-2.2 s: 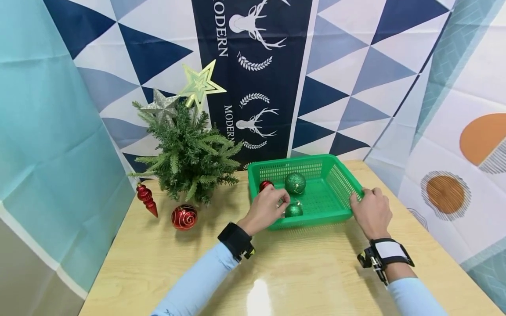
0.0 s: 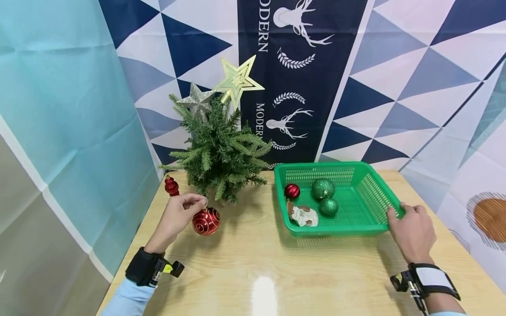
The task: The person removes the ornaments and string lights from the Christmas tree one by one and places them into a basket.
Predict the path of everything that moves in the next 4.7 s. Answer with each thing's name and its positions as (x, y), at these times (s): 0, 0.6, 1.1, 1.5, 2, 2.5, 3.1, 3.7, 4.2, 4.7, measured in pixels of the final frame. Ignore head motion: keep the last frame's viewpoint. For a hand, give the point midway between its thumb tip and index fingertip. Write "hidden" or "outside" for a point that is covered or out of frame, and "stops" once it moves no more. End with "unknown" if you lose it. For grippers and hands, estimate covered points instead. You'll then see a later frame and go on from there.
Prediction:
red ball ornament with gold swirls: (206, 221) (206, 213) (205, 211) (213, 213) (210, 209) (209, 213) (210, 215) (222, 223) (215, 219) (227, 225)
left hand: (214, 201) (211, 198) (211, 193) (214, 196) (212, 195) (215, 194) (216, 199) (222, 203) (222, 204) (237, 211)

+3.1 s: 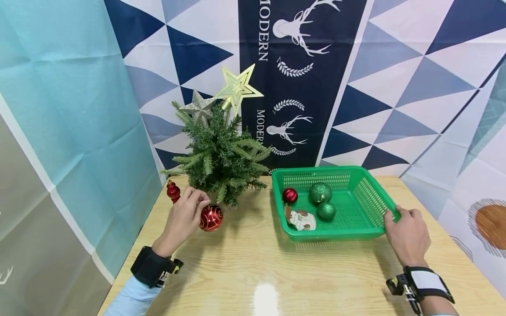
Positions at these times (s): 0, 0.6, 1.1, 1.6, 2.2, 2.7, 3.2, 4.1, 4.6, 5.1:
red ball ornament with gold swirls: (210, 218) (221, 225) (215, 221) (227, 228) (249, 229) (271, 222) (284, 212) (294, 208) (298, 206) (303, 207)
left hand: (216, 202) (222, 205) (222, 207) (236, 213) (259, 214) (279, 201) (294, 187) (310, 186) (315, 184) (317, 181)

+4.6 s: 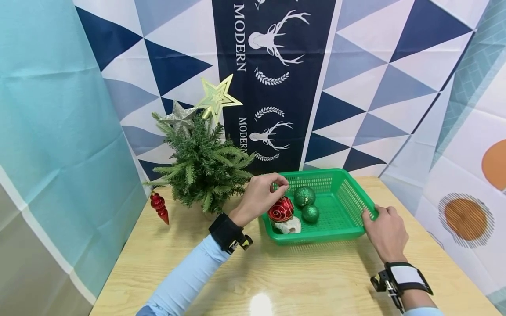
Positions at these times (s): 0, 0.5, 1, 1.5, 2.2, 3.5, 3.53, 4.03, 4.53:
red ball ornament with gold swirls: (281, 209) (285, 209) (286, 210) (287, 211) (287, 210) (300, 221) (300, 221) (308, 221) (305, 220)
left hand: (296, 186) (298, 183) (301, 188) (301, 188) (303, 188) (316, 206) (316, 207) (312, 204) (144, 172)

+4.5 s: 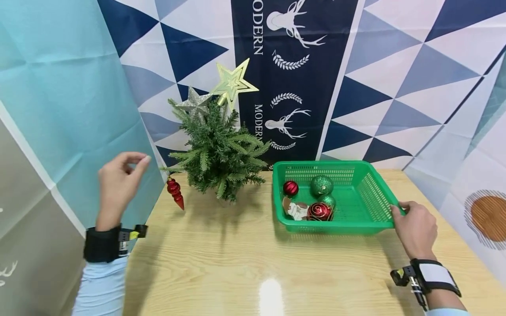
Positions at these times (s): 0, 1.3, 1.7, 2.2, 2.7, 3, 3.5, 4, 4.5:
left hand: (160, 160) (165, 166) (165, 165) (167, 167) (165, 168) (172, 167) (169, 163) stops

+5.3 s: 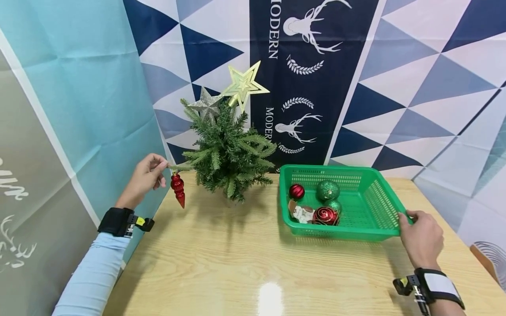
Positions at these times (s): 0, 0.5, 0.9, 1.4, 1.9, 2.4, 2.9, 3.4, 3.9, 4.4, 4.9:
red finial icicle ornament: (178, 189) (183, 189) (179, 194) (173, 186) (179, 187) (182, 194) (176, 194) (191, 195) (218, 201) (223, 206) (274, 193)
left hand: (173, 163) (177, 164) (181, 174) (174, 165) (174, 159) (178, 169) (181, 167) (193, 166) (215, 171) (247, 174) (273, 174)

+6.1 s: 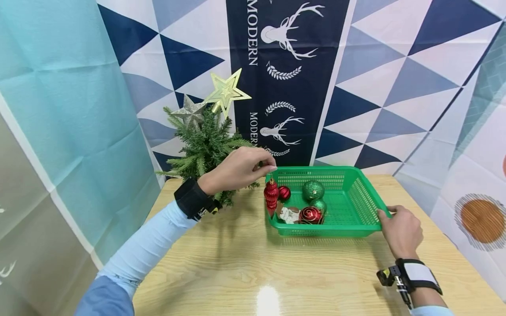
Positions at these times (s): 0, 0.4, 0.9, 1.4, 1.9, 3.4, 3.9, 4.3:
red finial icicle ornament: (271, 197) (275, 195) (281, 190) (289, 195) (290, 205) (294, 220) stops
left hand: (283, 169) (289, 167) (293, 162) (301, 169) (303, 182) (186, 114) (185, 113) (177, 107)

